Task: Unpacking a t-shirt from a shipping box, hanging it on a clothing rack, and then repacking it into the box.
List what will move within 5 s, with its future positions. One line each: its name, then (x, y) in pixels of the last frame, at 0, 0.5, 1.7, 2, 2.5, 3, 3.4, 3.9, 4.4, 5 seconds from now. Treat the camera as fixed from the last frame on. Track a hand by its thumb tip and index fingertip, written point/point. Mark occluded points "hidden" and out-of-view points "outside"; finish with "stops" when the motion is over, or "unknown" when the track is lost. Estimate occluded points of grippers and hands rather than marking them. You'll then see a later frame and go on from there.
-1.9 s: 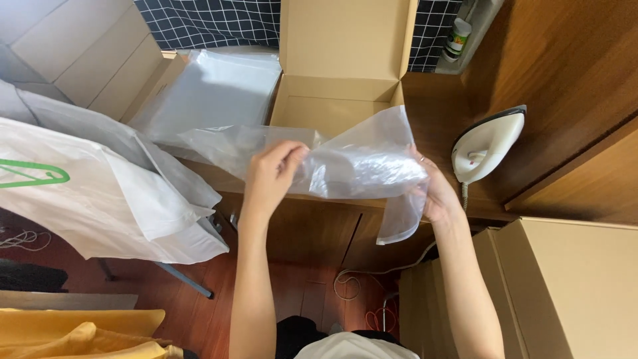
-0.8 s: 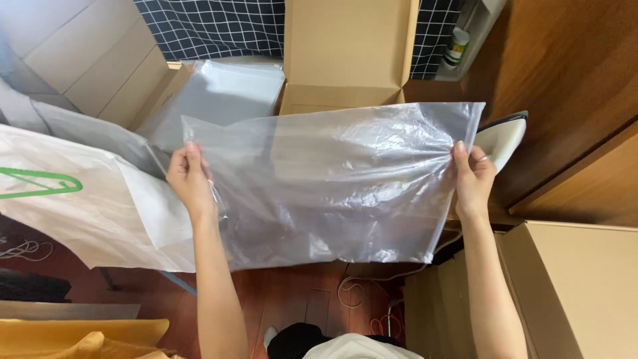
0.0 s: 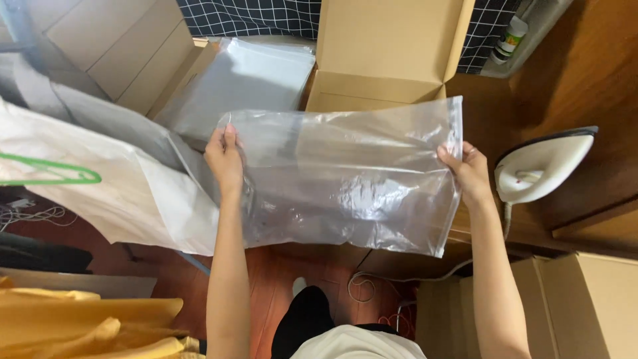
clear plastic zip bag: (341, 179) (325, 117) (336, 107) (291, 62) (223, 48) (235, 74) (236, 82) (231, 87) (239, 91) (244, 94)
left hand: (226, 127)/(236, 138) (239, 53)/(239, 59) (252, 88)/(258, 98) (198, 84)/(204, 86) (161, 120)/(167, 122) (177, 131)/(179, 130) (181, 126)/(175, 136) (186, 138)/(182, 138) (209, 116)/(207, 125) (214, 120)/(213, 123)
right hand: (437, 150)/(443, 146) (414, 81)/(417, 86) (432, 120)/(430, 122) (388, 75)/(387, 74) (284, 4)/outside (300, 49)/(297, 35) (295, 74)/(294, 65) (276, 81)/(289, 84) (275, 93)/(282, 95) (269, 118)/(297, 123)

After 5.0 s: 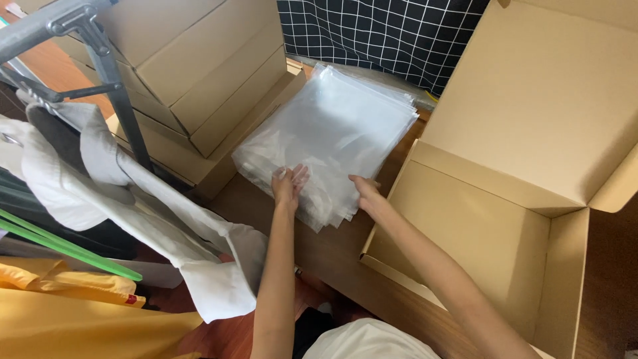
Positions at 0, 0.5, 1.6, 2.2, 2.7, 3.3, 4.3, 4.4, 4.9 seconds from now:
brown cardboard mailer box: (496, 194) (496, 194) (493, 200) (498, 203) (495, 205) (484, 259) (473, 258) stops
left hand: (288, 169)/(285, 168) (265, 168)/(246, 167) (446, 131)/(438, 138) (435, 120)/(433, 123) (421, 142)/(418, 145) (388, 189)/(390, 192) (384, 241)/(358, 240) (386, 244)/(358, 249) (386, 244)/(360, 246)
right hand: (347, 175)/(375, 183) (355, 172)/(380, 171) (614, 217)/outside (617, 210)/(622, 211) (598, 234)/(599, 232) outside/(610, 307) (556, 352)/(551, 358) (564, 355)/outside outside

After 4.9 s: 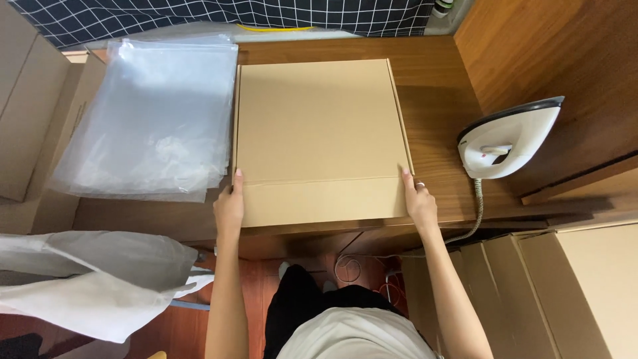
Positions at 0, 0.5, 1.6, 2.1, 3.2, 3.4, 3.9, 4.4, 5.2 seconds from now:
brown cardboard mailer box: (321, 140) (323, 135) (392, 293) outside outside outside outside outside outside
left hand: (239, 167)/(232, 187) (239, 170)/(230, 181) (283, 301)/(287, 288) outside outside outside outside outside outside
right hand: (403, 171)/(412, 186) (405, 168)/(408, 178) outside outside outside outside outside outside outside

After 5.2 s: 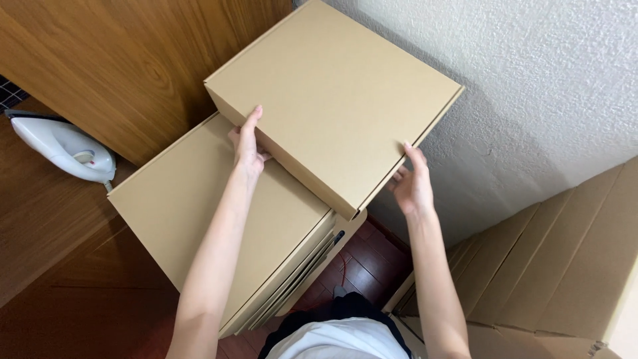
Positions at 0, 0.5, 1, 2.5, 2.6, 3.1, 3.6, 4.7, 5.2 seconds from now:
brown cardboard mailer box: (334, 102) (356, 98) (357, 94) (331, 160) (328, 163) (325, 171) (324, 189) (315, 160) (315, 160)
brown cardboard mailer box: (214, 219) (214, 219) (214, 219) (214, 219) (214, 219) (214, 219) (214, 219) (214, 219) (237, 221)
left hand: (263, 104)/(240, 122) (270, 109)/(253, 120) (276, 144)/(274, 145) (294, 121)/(296, 117) (298, 123)/(298, 119) (295, 123)/(296, 120) (292, 123)/(291, 123) (294, 94)/(296, 96) (209, 160)/(211, 151)
right hand: (408, 146)/(418, 150) (415, 138)/(439, 140) (406, 126)/(436, 127) (345, 175)/(365, 184) (340, 174)/(362, 183) (332, 177)/(354, 184) (342, 203)/(358, 207) (362, 160)/(365, 157) (284, 173)/(287, 164)

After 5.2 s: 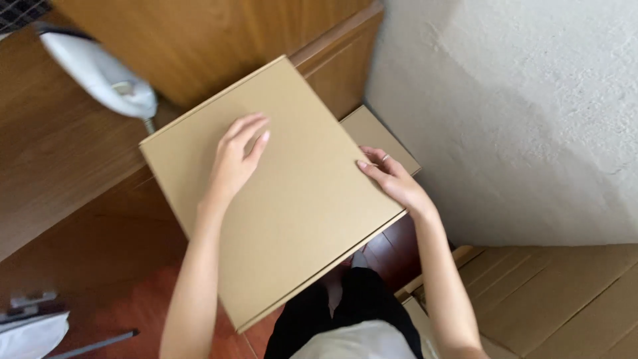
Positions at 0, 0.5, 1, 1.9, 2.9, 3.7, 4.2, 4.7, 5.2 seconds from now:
brown cardboard mailer box: (277, 189) (283, 180) (209, 232) (5, 315) (1, 185) outside outside outside outside
left hand: (266, 135)/(270, 122) (176, 206)/(156, 201) outside/(45, 320) outside outside outside outside outside outside
right hand: (355, 166)/(356, 149) (343, 164)/(354, 148) (219, 234)/(228, 189) outside outside/(13, 151) outside outside/(7, 159) (29, 189)/(83, 178) outside

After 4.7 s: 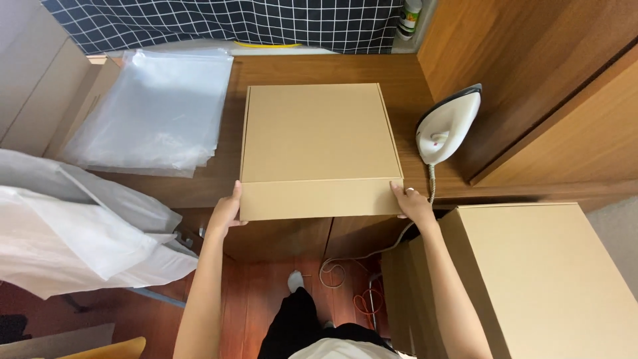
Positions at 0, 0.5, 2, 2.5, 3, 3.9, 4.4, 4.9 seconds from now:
brown cardboard mailer box: (319, 148) (320, 134) (317, 97) stops
printed t-shirt in clear bag: hidden (311, 163) (311, 163) (311, 157) (313, 159) (313, 120) (314, 135) (309, 153)
left hand: (241, 176)/(245, 197) (196, 129)/(224, 134) (277, 111)/(273, 114) (286, 174)/(263, 158) (294, 170)/(278, 160) (255, 92)/(256, 74) (242, 88)/(235, 68) (200, 138)/(225, 139)
right hand: (390, 184)/(403, 193) (409, 117)/(424, 138) (365, 117)/(366, 114) (344, 174)/(359, 162) (340, 175)/(369, 161) (358, 114)/(359, 109) (374, 108)/(369, 94) (410, 145)/(385, 144)

